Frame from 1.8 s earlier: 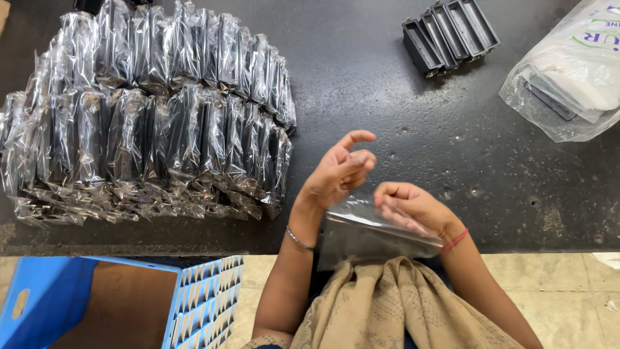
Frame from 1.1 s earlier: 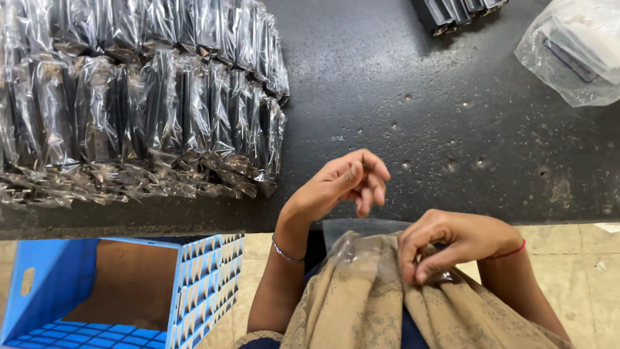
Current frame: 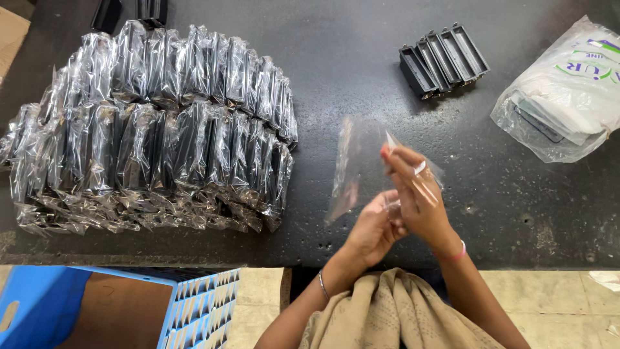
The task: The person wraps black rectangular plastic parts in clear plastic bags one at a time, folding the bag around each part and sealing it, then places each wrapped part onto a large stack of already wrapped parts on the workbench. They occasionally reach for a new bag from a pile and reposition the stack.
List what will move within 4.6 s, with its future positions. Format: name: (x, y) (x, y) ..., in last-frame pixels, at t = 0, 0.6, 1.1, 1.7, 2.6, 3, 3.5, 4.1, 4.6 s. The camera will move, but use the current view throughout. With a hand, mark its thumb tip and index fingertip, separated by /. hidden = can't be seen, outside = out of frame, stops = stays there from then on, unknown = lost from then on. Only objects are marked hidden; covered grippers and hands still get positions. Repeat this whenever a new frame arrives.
clear plastic bag: (378, 173) (392, 177) (385, 179) (348, 140) (346, 136) (347, 136) (371, 155) (374, 171) (377, 176)
black rectangular plastic part: (418, 72) (418, 72) (418, 72) (418, 72) (421, 95) (443, 168) (402, 176) (383, 173) (371, 168)
left hand: (399, 201)/(404, 195) (397, 223)/(396, 219) (349, 162)/(339, 156) (370, 163)/(356, 135) (371, 155)/(372, 138) (377, 157)/(375, 140) (396, 183)/(395, 165) (380, 217)/(376, 188) (411, 229)/(418, 205)
right hand: (393, 176)/(385, 153) (366, 173)/(387, 138) (355, 197)/(366, 144) (374, 187)/(384, 140) (417, 127)/(430, 121) (477, 175)/(475, 180) (429, 184)/(426, 190) (404, 198)/(404, 195) (398, 202)/(397, 189)

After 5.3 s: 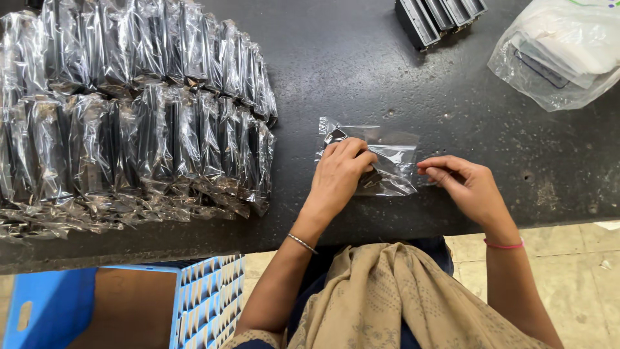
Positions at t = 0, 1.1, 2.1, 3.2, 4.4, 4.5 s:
clear plastic bag: (368, 158) (358, 190) (360, 179) (366, 178) (370, 173) (370, 172)
black rectangular plastic part: (354, 158) (353, 190) (358, 185) (363, 185) stops
left hand: (370, 167)/(372, 159) (368, 158)/(356, 154) (360, 183)/(346, 163) (372, 176)/(348, 141) (362, 170)/(357, 158) (362, 172)/(359, 159)
right hand: (432, 171)/(423, 165) (416, 176)/(409, 170) (382, 174)/(375, 159) (382, 185)/(370, 169) (400, 151)/(393, 140) (389, 163)/(378, 146)

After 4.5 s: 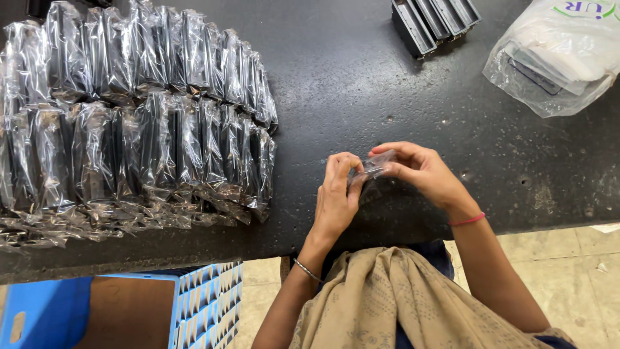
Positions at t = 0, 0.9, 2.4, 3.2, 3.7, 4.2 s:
clear plastic bag: (370, 177) (377, 182) (370, 182) (364, 182) (365, 184) (359, 185)
left hand: (362, 177)/(359, 165) (363, 186)/(373, 164) (365, 189)/(376, 168) (374, 190)/(370, 183) (370, 189)/(358, 169) (364, 187)/(349, 164)
right hand: (388, 169)/(377, 152) (381, 167)/(374, 156) (380, 178)/(371, 166) (378, 172)/(378, 167) (382, 175)/(378, 172) (382, 182)/(371, 171)

